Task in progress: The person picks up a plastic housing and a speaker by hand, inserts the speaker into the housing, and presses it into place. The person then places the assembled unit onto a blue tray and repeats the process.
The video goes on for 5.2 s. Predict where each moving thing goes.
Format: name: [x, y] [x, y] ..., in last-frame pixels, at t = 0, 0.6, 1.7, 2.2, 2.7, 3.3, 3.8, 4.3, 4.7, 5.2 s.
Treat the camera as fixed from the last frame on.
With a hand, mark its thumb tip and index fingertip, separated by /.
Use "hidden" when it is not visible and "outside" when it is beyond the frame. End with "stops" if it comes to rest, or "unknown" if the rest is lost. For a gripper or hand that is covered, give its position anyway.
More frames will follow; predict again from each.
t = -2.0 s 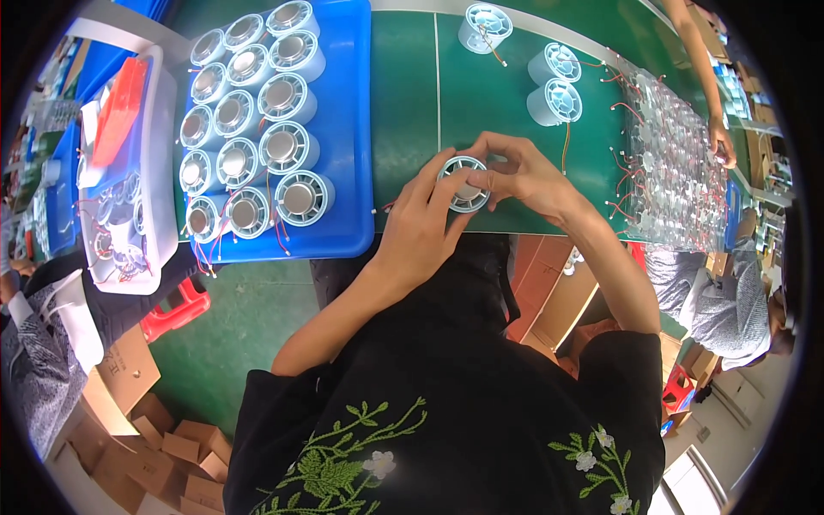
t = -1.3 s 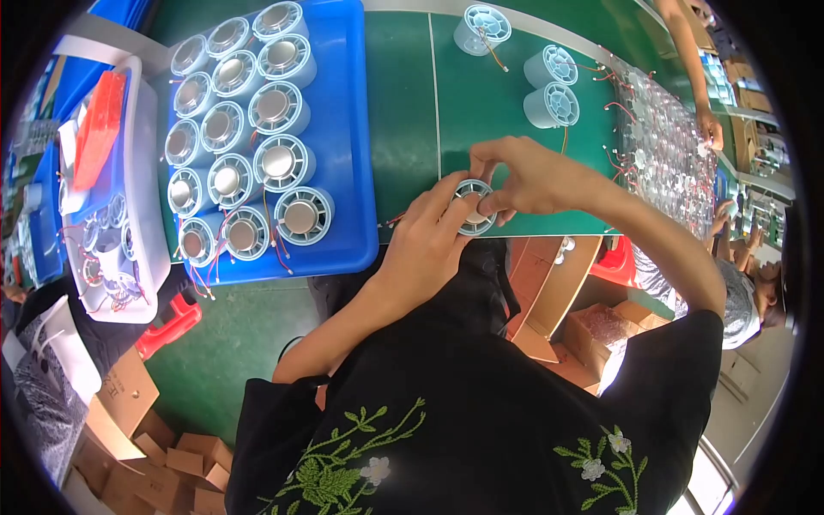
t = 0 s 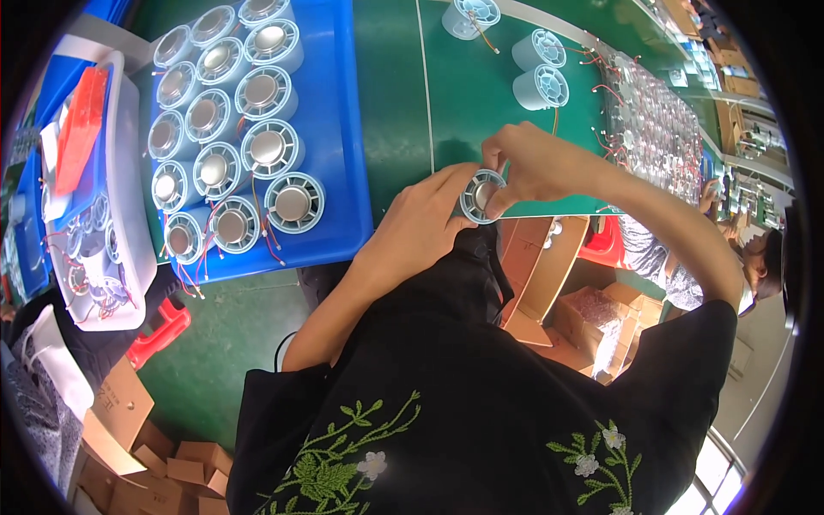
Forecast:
light blue plastic housing: [484, 196] [484, 195] outside [489, 100] [458, 37] stops
round silver speaker: [487, 196] [487, 197] outside [494, 95] [464, 27] stops
light blue plastic housing: hidden hidden outside outside outside [476, 200] [468, 200] [474, 198] [467, 192] [482, 187]
left hand: [474, 222]/[476, 172] [474, 218]/[479, 166] [359, 12]/outside outside outside [437, 230]/[460, 161] [427, 217]/[423, 198] [431, 185]/[432, 180] [416, 187]/[416, 183] [472, 214]/[469, 186]
right hand: [497, 218]/[502, 181] [494, 214]/[496, 174] [451, 177]/[451, 148] [455, 122]/[486, 85] [482, 162]/[499, 134] [657, 170]/[668, 150] [710, 183]/[726, 178] [470, 211]/[475, 156] [465, 215]/[472, 159] [561, 167]/[530, 130]

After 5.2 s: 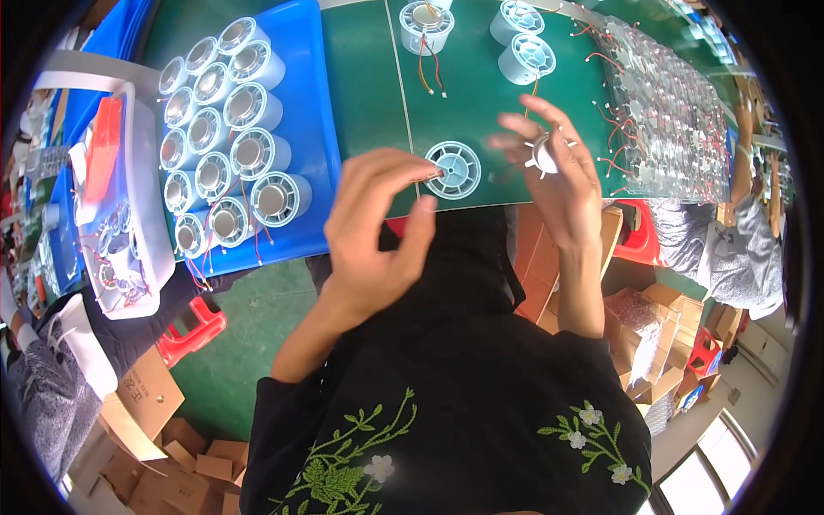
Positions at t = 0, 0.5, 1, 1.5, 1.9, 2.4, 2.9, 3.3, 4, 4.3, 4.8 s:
light blue plastic housing: [452, 170] [452, 170] [452, 170] [445, 170] [447, 166] [446, 168] [442, 164] [443, 168] [423, 161] outside [293, 7]
round silver speaker: [546, 153] [483, 181] [463, 170] [449, 169] [450, 166] [449, 168] [442, 165] [443, 168] [420, 157] outside outside
left hand: [442, 199]/[431, 169] [470, 216]/[471, 190] [419, 184]/[426, 170] [412, 192]/[412, 183] [414, 189]/[412, 183] [413, 187]/[409, 184] [438, 173]/[431, 140] [452, 178]/[437, 145] [429, 186]/[421, 124] [291, 10]/outside [294, 30]/[273, 7]
right hand: [536, 137]/[501, 105] [501, 170]/[469, 149] [467, 199]/[460, 157] [471, 185]/[443, 164] [477, 183]/[445, 160] [469, 181]/[442, 155] [458, 182]/[445, 133] [456, 176]/[446, 145] [450, 182]/[443, 158] [447, 186]/[435, 166] [456, 214]/[447, 200]

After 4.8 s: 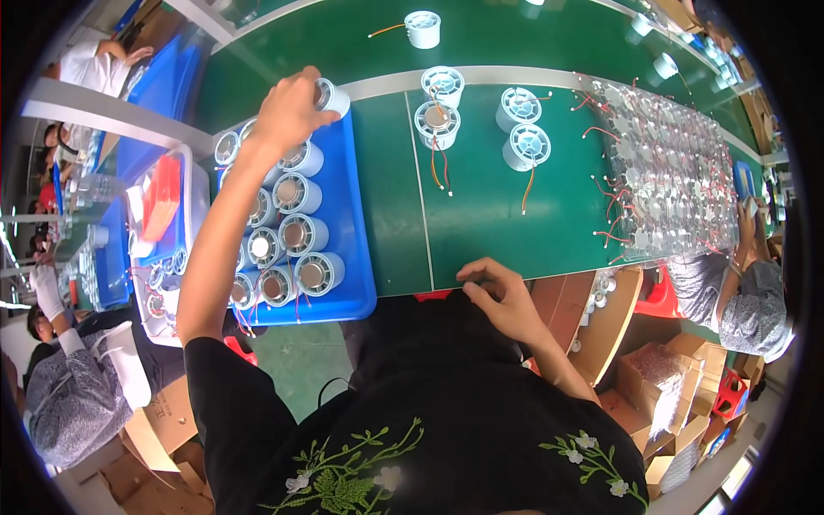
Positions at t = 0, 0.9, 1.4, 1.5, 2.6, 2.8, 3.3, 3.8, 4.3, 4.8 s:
light blue plastic housing: [422, 30] [379, 38] [441, 283] [431, 283] [445, 243] [445, 243] [445, 243] [446, 243] [449, 244] [439, 252]
round silver speaker: hidden hidden hidden hidden [484, 272] [483, 265] [451, 244] [448, 244] [449, 246] [440, 253]
left hand: [332, 116]/[313, 91] [365, 42]/[370, 17] [399, 302]/[432, 256] [410, 305]/[430, 257] [456, 292]/[461, 273] [451, 285]/[459, 273] [421, 258]/[425, 250] [417, 260]/[417, 253] [424, 255]/[409, 222] [446, 267]/[425, 216]
right hand: [466, 288]/[459, 276] [543, 278]/[539, 265] [691, 208]/[700, 199] [690, 205]/[699, 199] [479, 280]/[480, 235] [482, 270]/[484, 235] [461, 259]/[447, 226] [454, 257]/[437, 230] [454, 241]/[446, 212] [468, 237]/[459, 217]

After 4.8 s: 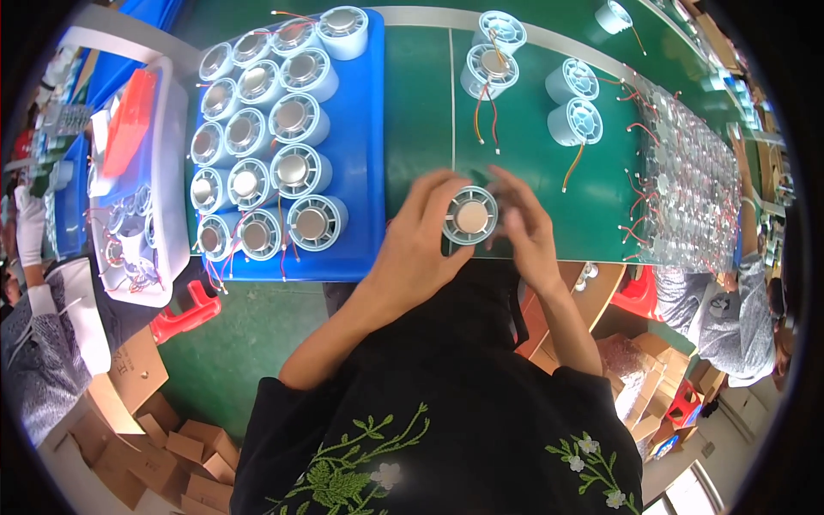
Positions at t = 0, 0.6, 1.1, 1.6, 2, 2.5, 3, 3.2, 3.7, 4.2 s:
light blue plastic housing: [470, 215] [337, 78] [341, 71] stops
round silver speaker: [472, 216] [329, 72] [339, 63] stops
light blue plastic housing: hidden hidden outside outside outside [464, 262] [487, 202] [487, 202] [504, 216] [502, 219]
round silver speaker: hidden hidden hidden hidden hidden hidden hidden [657, 278] [614, 264] [558, 248]
left hand: [469, 232]/[460, 171] [330, 97]/[333, 46] [354, 63]/outside outside outside [429, 289]/[469, 255] [465, 240]/[468, 196] [466, 226]/[463, 201] [465, 222]/[463, 219] [460, 215]/[458, 201]
right hand: [499, 203]/[487, 177] [507, 202]/[489, 187] [501, 208]/[486, 200] [471, 225]/[465, 218] [511, 238]/[511, 230] [681, 248]/[692, 233] [714, 260]/[717, 252] [663, 251]/[657, 239] [495, 234]/[504, 183] [548, 249]/[559, 186]

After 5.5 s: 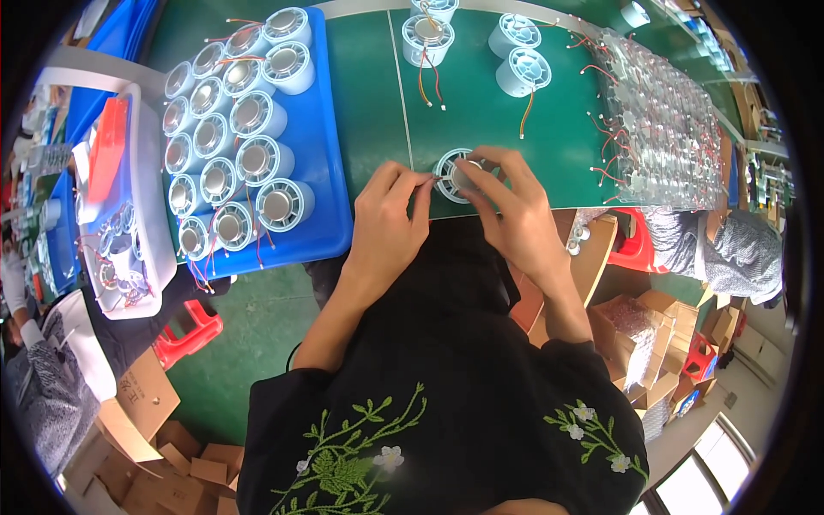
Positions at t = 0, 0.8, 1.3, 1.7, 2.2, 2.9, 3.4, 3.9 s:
light blue plastic housing: [460, 175] [457, 180] [453, 175] [376, 153] [296, 111] [295, 99] stops
round silver speaker: [466, 176] [458, 180] [454, 174] [371, 155] [291, 109] [289, 93] stops
light blue plastic housing: hidden outside outside outside outside [192, 21] [376, 224] [425, 156]
left hand: [427, 185]/[426, 181] [448, 180]/[441, 150] [461, 183]/[452, 147] [395, 178]/[366, 117] [291, 132]/[289, 77] [207, 14]/[184, 10] [345, 248]/[378, 200] [407, 185]/[431, 148]
right hand: [469, 193]/[460, 163] [461, 184]/[463, 152] [460, 167]/[460, 159] [481, 144]/[470, 137] [468, 153]/[458, 148] [450, 152]/[440, 150] [624, 164]/[630, 158] [636, 163]/[650, 153]

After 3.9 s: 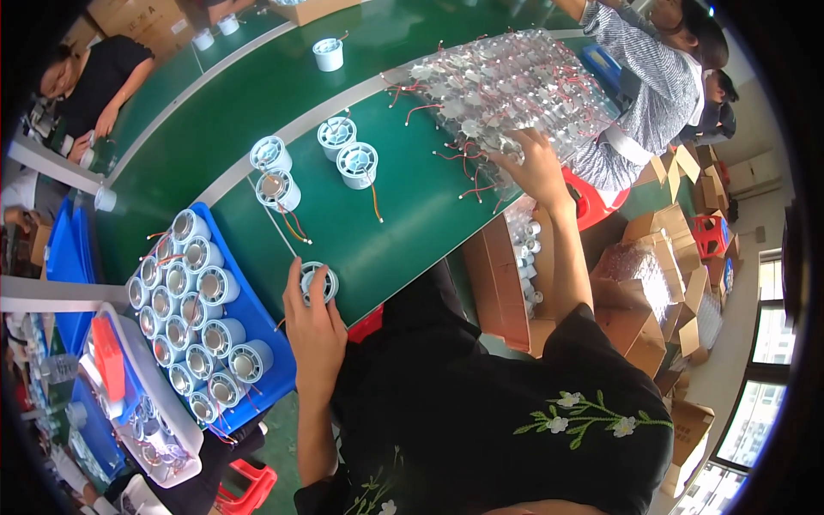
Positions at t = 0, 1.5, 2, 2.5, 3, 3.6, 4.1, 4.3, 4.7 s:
light blue plastic housing: [315, 283] [329, 272] [329, 272] [329, 272] [339, 268] [344, 271] [350, 264] stops
round silver speaker: [510, 147] [451, 213] [385, 284] [366, 253] [355, 261] stops
left hand: [327, 305]/[323, 270] [312, 298]/[302, 267] [357, 303]/[359, 287] [321, 280]/[319, 267] [323, 285]/[320, 282] [340, 290]/[320, 266] [356, 291]/[329, 258] [357, 291]/[329, 262] [357, 282]/[320, 250]
right hand: [505, 151]/[512, 131] [454, 226]/[429, 190] [398, 302]/[348, 281] [361, 275]/[338, 249] [352, 279]/[325, 263] [352, 280]/[331, 261] [355, 279]/[332, 263] [353, 277]/[331, 263] [352, 260]/[344, 242]

